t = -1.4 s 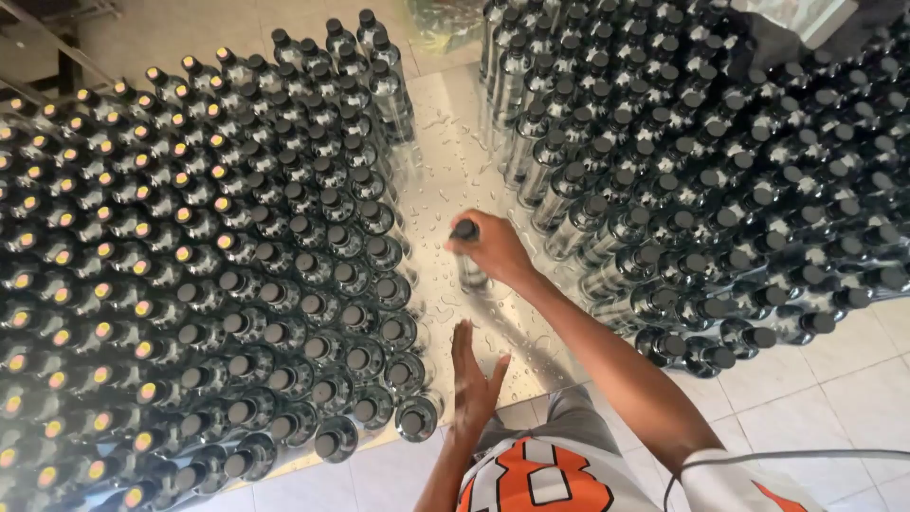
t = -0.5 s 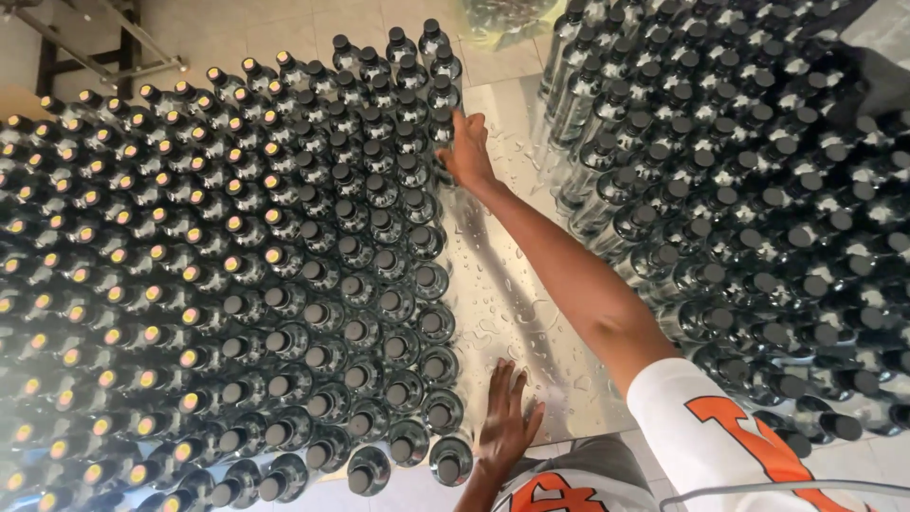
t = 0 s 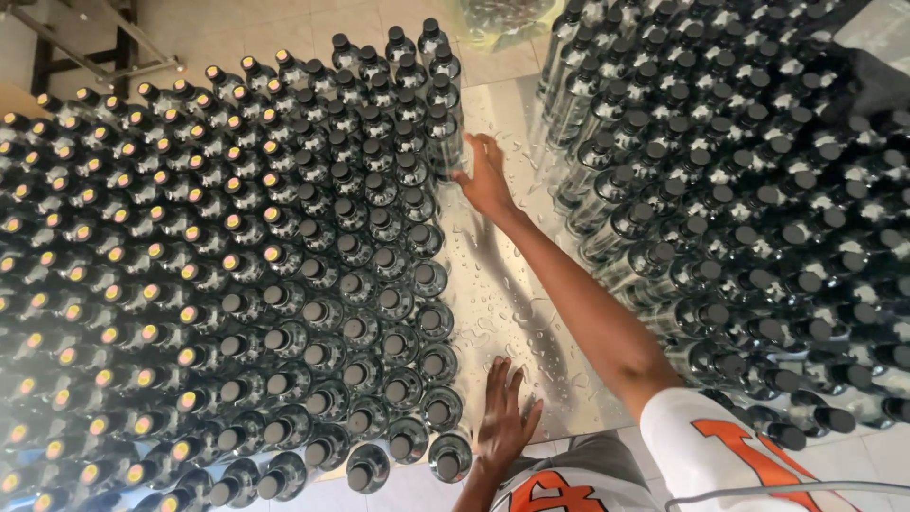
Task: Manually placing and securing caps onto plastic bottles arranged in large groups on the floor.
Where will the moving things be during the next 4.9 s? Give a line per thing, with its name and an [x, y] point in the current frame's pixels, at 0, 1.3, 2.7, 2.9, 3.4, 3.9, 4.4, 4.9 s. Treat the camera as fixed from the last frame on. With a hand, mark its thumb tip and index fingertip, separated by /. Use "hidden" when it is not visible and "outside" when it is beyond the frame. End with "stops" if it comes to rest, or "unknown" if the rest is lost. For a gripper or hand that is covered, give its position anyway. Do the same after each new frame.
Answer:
clear bottle with black cap: hidden [573, 396] [560, 400] [563, 404] [571, 425] [575, 411] [561, 403] [594, 442]
left hand: [543, 400]/[519, 367] [604, 420]/[561, 355] [584, 401]/[575, 395] [581, 404]/[572, 397] [585, 421]/[592, 408] [596, 413]/[590, 406] [588, 408]/[570, 396] [604, 440]/[620, 426]
right hand: [451, 170]/[465, 133] [569, 371]/[563, 352] [557, 307]/[527, 308] [551, 316]/[547, 306] [568, 340]/[540, 341] [598, 315]/[541, 322] [563, 332]/[550, 343] [618, 334]/[554, 334]

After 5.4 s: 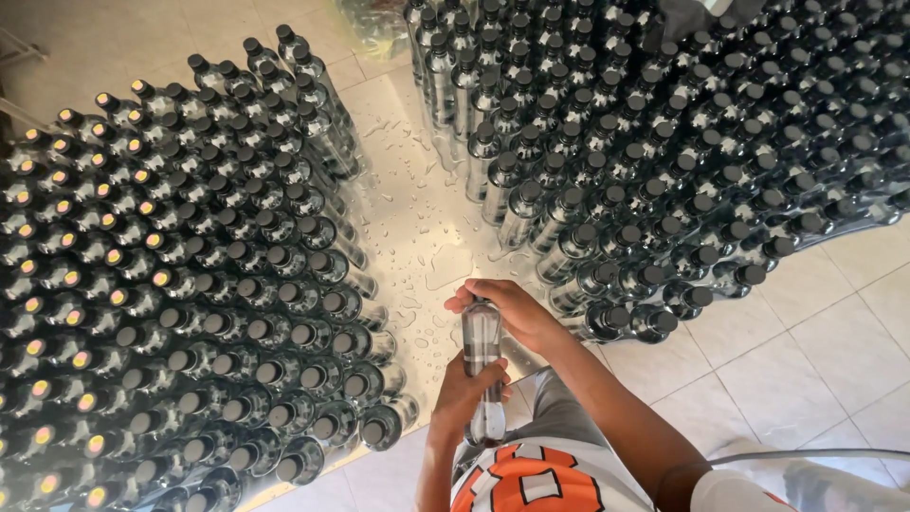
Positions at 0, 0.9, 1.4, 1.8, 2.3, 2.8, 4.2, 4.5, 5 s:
clear bottle with black cap: [483, 367] [480, 373] [468, 343] [448, 320] [386, 208] [337, 177] stops
clear bottle with black cap: [481, 164] [481, 164] [481, 164] [481, 164] hidden hidden hidden hidden [478, 144]
left hand: [505, 363]/[500, 359] [495, 369]/[510, 360] [485, 360]/[459, 341] [463, 333]/[435, 304] [475, 340]/[427, 310] [473, 353]/[445, 324] [479, 358]/[460, 334] [482, 354]/[465, 329] [489, 354]/[473, 328]
right hand: [468, 285]/[459, 300] [469, 283]/[466, 302] [474, 281]/[466, 289] [456, 256]/[457, 268] [350, 190]/[360, 171] [309, 155]/[320, 138] [336, 182]/[346, 151] [363, 183]/[361, 168] [463, 149]/[473, 122]

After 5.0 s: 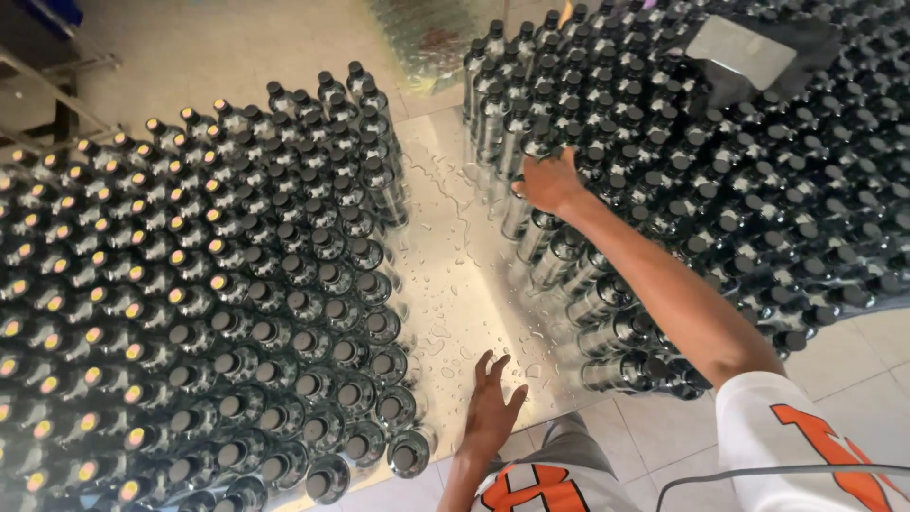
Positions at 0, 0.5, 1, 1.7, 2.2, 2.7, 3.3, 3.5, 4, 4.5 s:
clear bottle with black cap: [528, 182] [486, 276] [504, 360] [497, 377] [499, 381] [497, 381] [497, 391] [495, 395] [505, 402] [508, 394]
left hand: [522, 386]/[506, 359] [518, 371]/[473, 332] [542, 391]/[508, 345] [517, 370]/[511, 369] [516, 371]/[511, 370] [520, 386]/[503, 363] [525, 402]/[512, 372] [514, 404]/[515, 384] [529, 403]/[525, 392] [535, 403]/[524, 392]
right hand: [512, 185]/[523, 162] [485, 261]/[491, 246] [499, 330]/[485, 319] [484, 304]/[467, 312] [484, 308]/[471, 310] [486, 310]/[479, 314] [487, 316]/[474, 296] [485, 308]/[458, 318] [486, 323]/[466, 338] [508, 304]/[472, 315]

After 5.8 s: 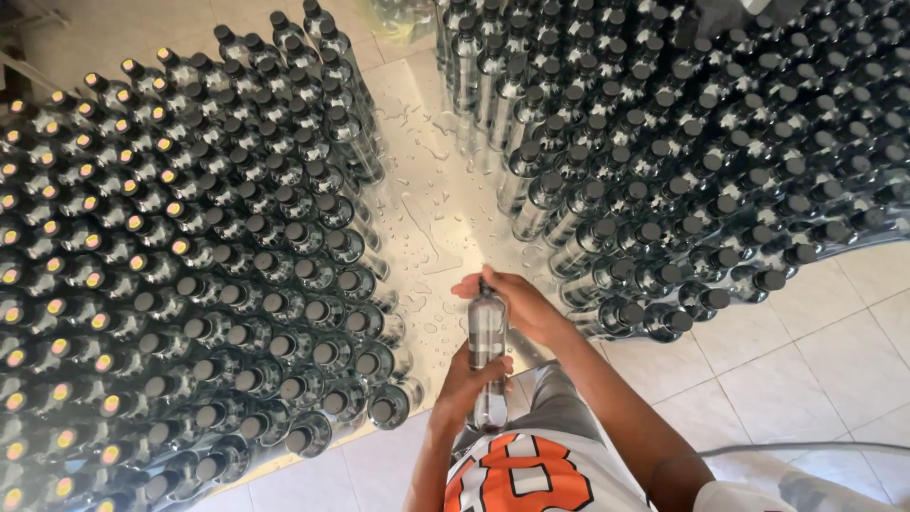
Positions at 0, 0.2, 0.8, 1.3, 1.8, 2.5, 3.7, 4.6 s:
clear bottle with black cap: [488, 356] [489, 356] [484, 349] [482, 357] [482, 349] [478, 333] [471, 323] [378, 189]
left hand: [512, 359]/[504, 350] [501, 358]/[518, 342] [509, 356]/[503, 348] [485, 357]/[514, 342] [503, 356]/[491, 338] [473, 349]/[466, 315] [479, 340]/[449, 313] [478, 338]/[426, 303]
right hand: [483, 271]/[459, 285] [494, 255]/[450, 273] [484, 268]/[468, 283] [489, 263]/[477, 280] [479, 271]/[479, 291] [501, 276]/[498, 290] [480, 261]/[465, 281] [354, 174]/[359, 154]

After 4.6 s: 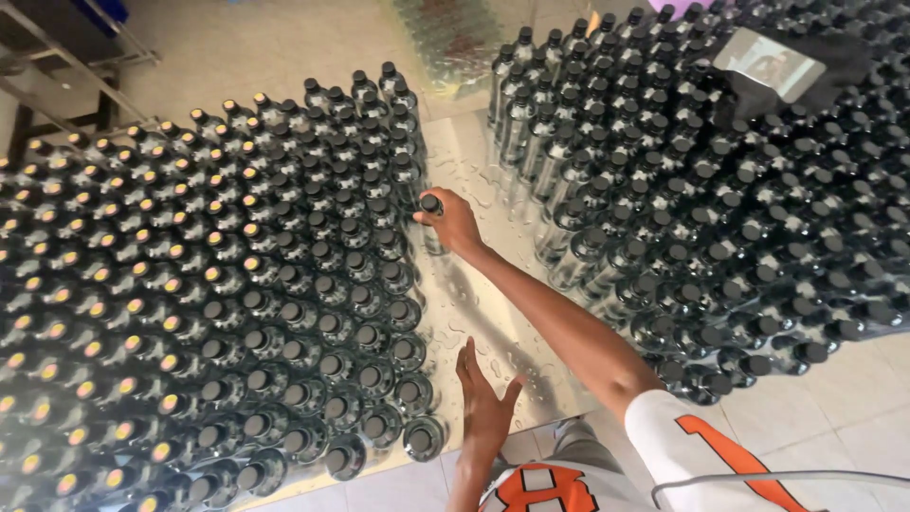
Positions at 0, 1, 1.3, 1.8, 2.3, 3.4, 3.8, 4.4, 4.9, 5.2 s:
clear bottle with black cap: [434, 228] [415, 214] stops
left hand: [517, 378]/[469, 339] [519, 387]/[489, 352] [522, 380]/[493, 350] [537, 384]/[509, 352] [505, 404]/[475, 372] [506, 393]/[486, 371] [499, 391]/[481, 372] [499, 394]/[482, 374] [514, 390]/[500, 370] [534, 391]/[520, 369]
right hand: [413, 213]/[419, 195] [426, 233]/[426, 207] [444, 252]/[448, 238] [455, 249]/[460, 230] [426, 235]/[429, 219] [442, 207]/[425, 181] [436, 192]/[419, 162] [422, 237]/[422, 216] [497, 228]/[501, 206] [549, 202]/[569, 196]

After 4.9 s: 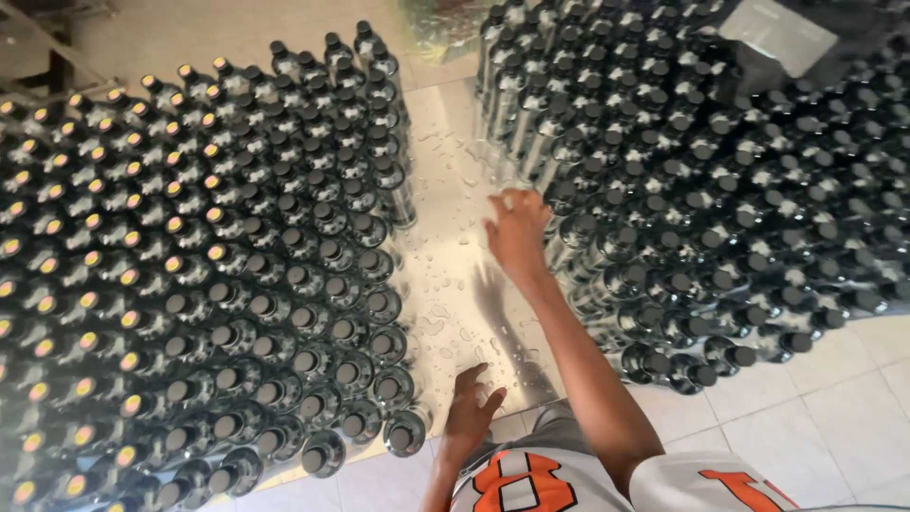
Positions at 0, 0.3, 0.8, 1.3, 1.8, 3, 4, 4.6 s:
clear bottle with black cap: hidden [550, 214] [519, 267] [514, 365] [504, 375] [502, 374] [515, 392] [520, 388]
left hand: [500, 388]/[486, 366] [520, 391]/[506, 366] [515, 389]/[486, 352] [548, 394]/[521, 354] [525, 377]/[516, 368] [530, 385]/[516, 367] [534, 411]/[535, 390] [536, 408]/[539, 389]
right hand: [484, 220]/[488, 196] [539, 193]/[561, 186] [511, 250]/[517, 233] [505, 331]/[496, 324] [495, 297]/[476, 312] [489, 308]/[477, 312] [509, 321]/[473, 325] [526, 299]/[478, 307]

